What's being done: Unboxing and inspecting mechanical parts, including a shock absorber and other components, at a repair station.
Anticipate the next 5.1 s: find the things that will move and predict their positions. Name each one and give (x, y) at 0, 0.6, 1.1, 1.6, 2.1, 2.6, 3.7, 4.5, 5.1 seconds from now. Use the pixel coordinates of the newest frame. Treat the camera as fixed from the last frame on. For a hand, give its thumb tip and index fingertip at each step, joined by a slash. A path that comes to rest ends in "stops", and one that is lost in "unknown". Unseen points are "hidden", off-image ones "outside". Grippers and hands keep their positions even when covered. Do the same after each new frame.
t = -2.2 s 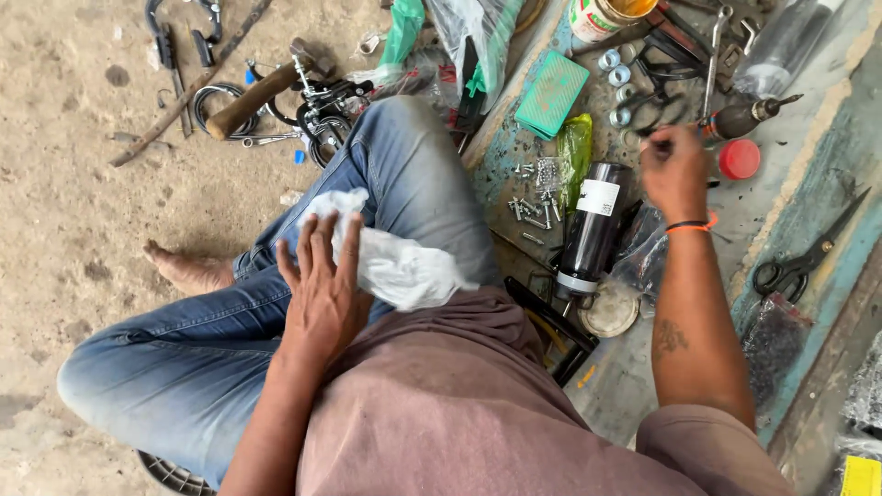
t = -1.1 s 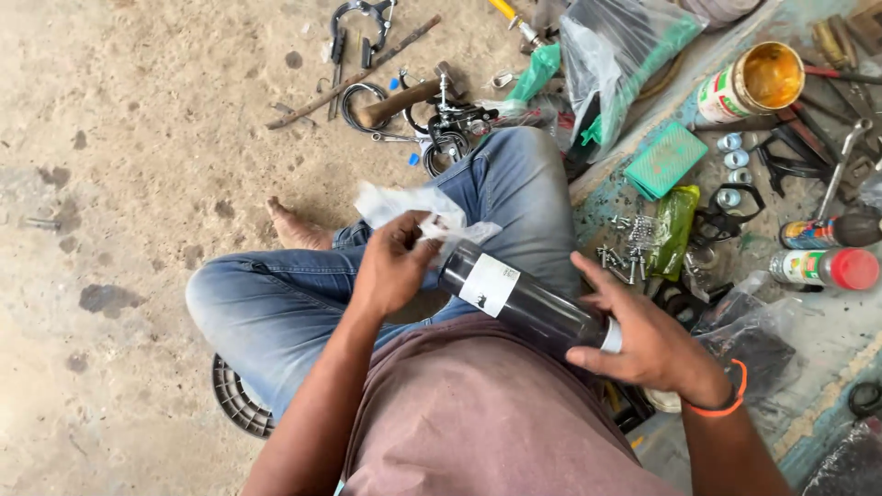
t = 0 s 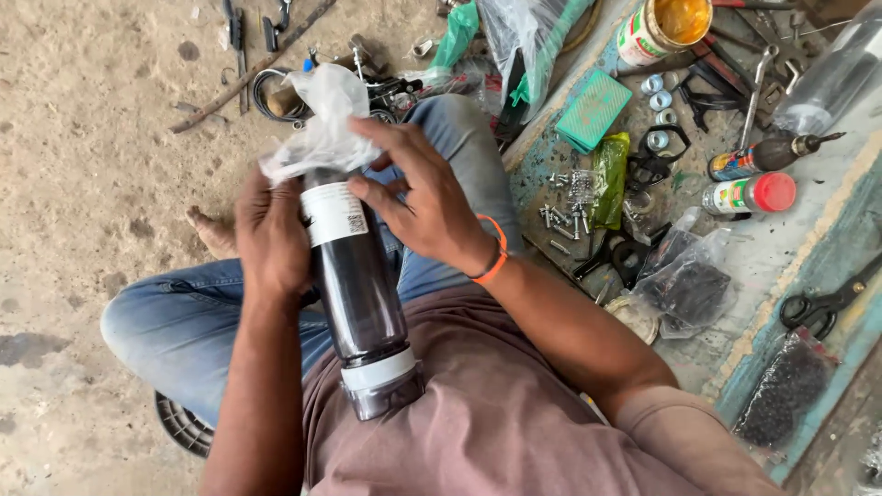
dark translucent water bottle with white label: (356, 287) (368, 285) (365, 282) (356, 318) (378, 281) (358, 270) (330, 320) (324, 317) (315, 332)
thin whitish plastic sleeve bag: (324, 127) (324, 147) (319, 154) (304, 189) (252, 220) (294, 220) (290, 187) (296, 196) (280, 191)
left hand: (290, 176)/(298, 149) (303, 191)/(292, 192) (299, 202)/(296, 188) (283, 227)/(295, 225) (255, 263)/(260, 243) (361, 310)/(323, 264) (355, 332)/(307, 240) (331, 312)/(278, 262) (320, 315)/(279, 271)
right hand: (354, 184)/(362, 115) (368, 151)/(367, 140) (366, 157)/(346, 143) (331, 189)/(357, 190) (335, 208)/(347, 194) (358, 192)/(356, 174) (324, 224)/(309, 220) (328, 206)/(341, 197) (305, 240)/(323, 224)

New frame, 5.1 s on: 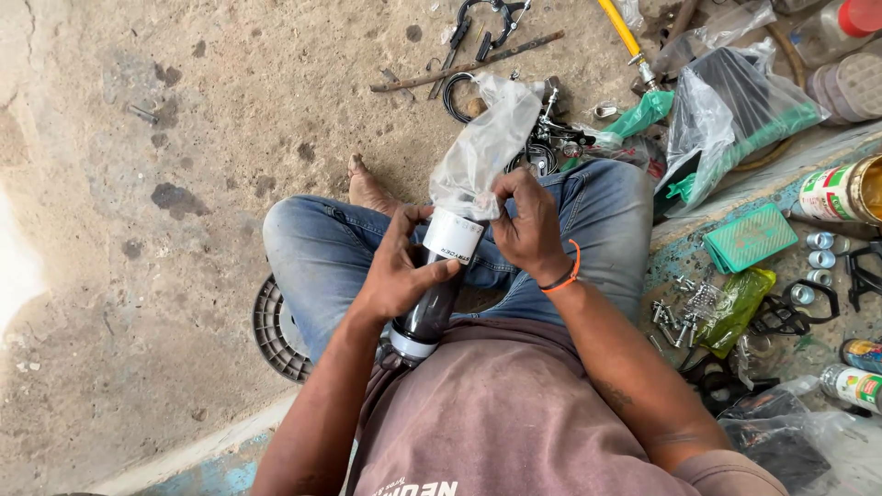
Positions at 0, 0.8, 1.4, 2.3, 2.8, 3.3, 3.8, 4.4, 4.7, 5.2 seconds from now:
dark translucent water bottle with white label: (437, 280) (428, 275) (429, 276) (509, 292) (558, 213) (523, 207) (496, 193) (493, 204) (501, 196) (475, 200)
thin whitish plastic sleeve bag: (482, 149) (470, 197) (457, 199) (509, 266) (557, 199) (514, 198) (485, 182) (487, 197) (496, 187) (459, 192)
left hand: (457, 267)/(434, 213) (429, 246)/(410, 218) (397, 260)/(402, 255) (461, 312)/(469, 299) (525, 209)/(542, 197) (500, 224)/(521, 211) (488, 197)/(488, 190) (495, 218)/(488, 211) (502, 229)/(497, 224) (469, 200)/(485, 195)
right hand: (479, 198)/(498, 193) (467, 239)/(470, 222) (462, 275)/(448, 264) (555, 309)/(567, 310) (594, 199)/(605, 193) (560, 210)/(549, 195) (526, 242)/(535, 213) (517, 232)/(522, 212) (518, 228)/(516, 208) (522, 232)/(515, 192)

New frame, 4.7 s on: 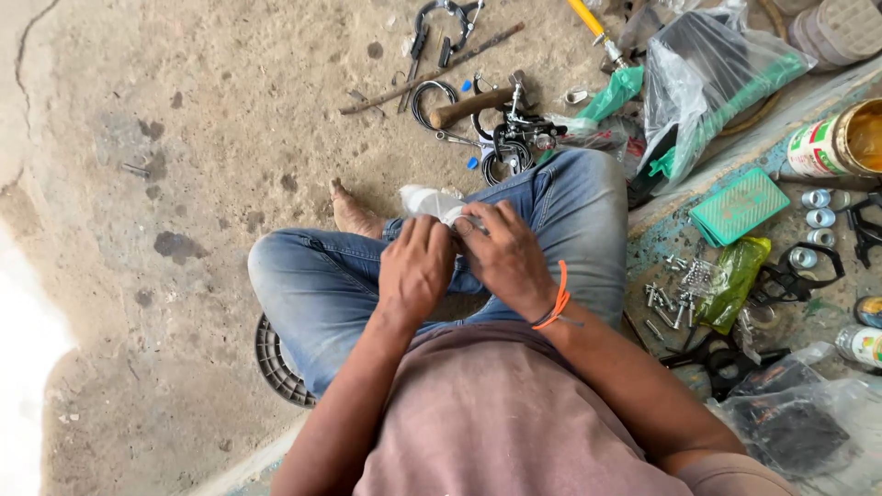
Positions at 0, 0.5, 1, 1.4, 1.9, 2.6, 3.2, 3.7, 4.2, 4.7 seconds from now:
dark translucent water bottle with white label: (441, 214) (406, 231) (400, 230) (380, 268) (363, 273) (335, 274) (372, 283) (426, 293) (513, 260) (554, 258)
thin whitish plastic sleeve bag: (434, 205) (388, 225) (397, 228) (374, 273) (359, 280) (335, 274) (372, 283) (426, 293) (513, 260) (554, 258)
left hand: (448, 245)/(441, 242) (410, 222)/(425, 215) (391, 222)/(407, 211) (387, 249)/(402, 224) (383, 226)/(386, 222) (371, 274)/(378, 258) (438, 251)/(407, 177) (511, 264)/(485, 201) (564, 271)/(553, 214) (559, 274)/(563, 231)
right hand: (463, 242)/(456, 223) (472, 245)/(456, 206) (462, 227)/(465, 193) (452, 236)/(431, 199) (446, 226)/(461, 213) (418, 230)/(430, 220) (443, 233)/(461, 224) (542, 243)/(516, 230) (592, 274)/(583, 268) (583, 272)/(598, 260)

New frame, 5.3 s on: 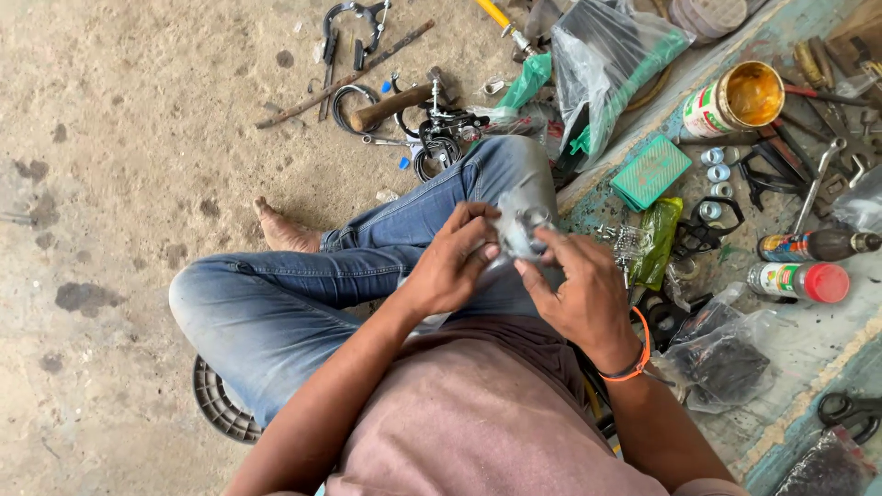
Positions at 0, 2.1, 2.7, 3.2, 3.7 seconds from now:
dark translucent water bottle with white label: (493, 251) hidden (878, 183) (878, 183) hidden
thin whitish plastic sleeve bag: (499, 245) hidden (878, 183) (878, 183) hidden
left hand: (492, 248)/(495, 236) (214, 370)/(167, 344) unknown

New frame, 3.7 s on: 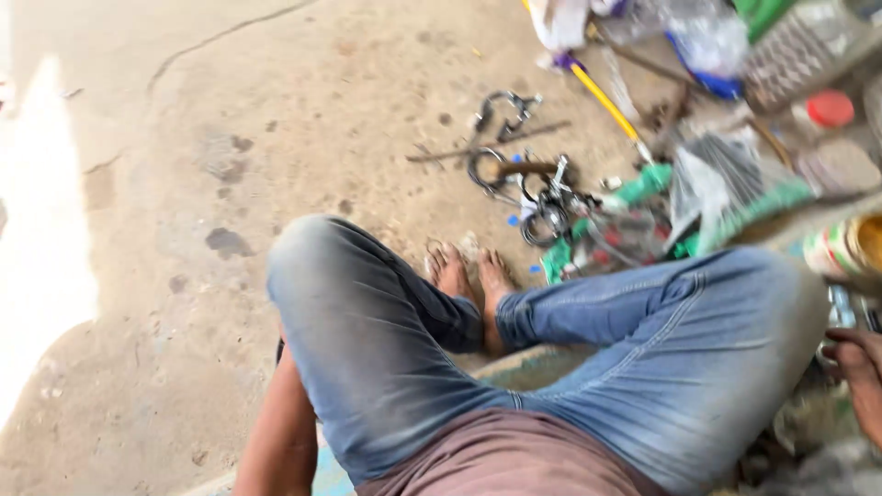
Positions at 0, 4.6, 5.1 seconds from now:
hammer with wooden handle: (531, 168) (541, 82) (522, 98)
right hand: (843, 343)/(833, 332) (487, 104)/(504, 100) (501, 158)/(515, 131)

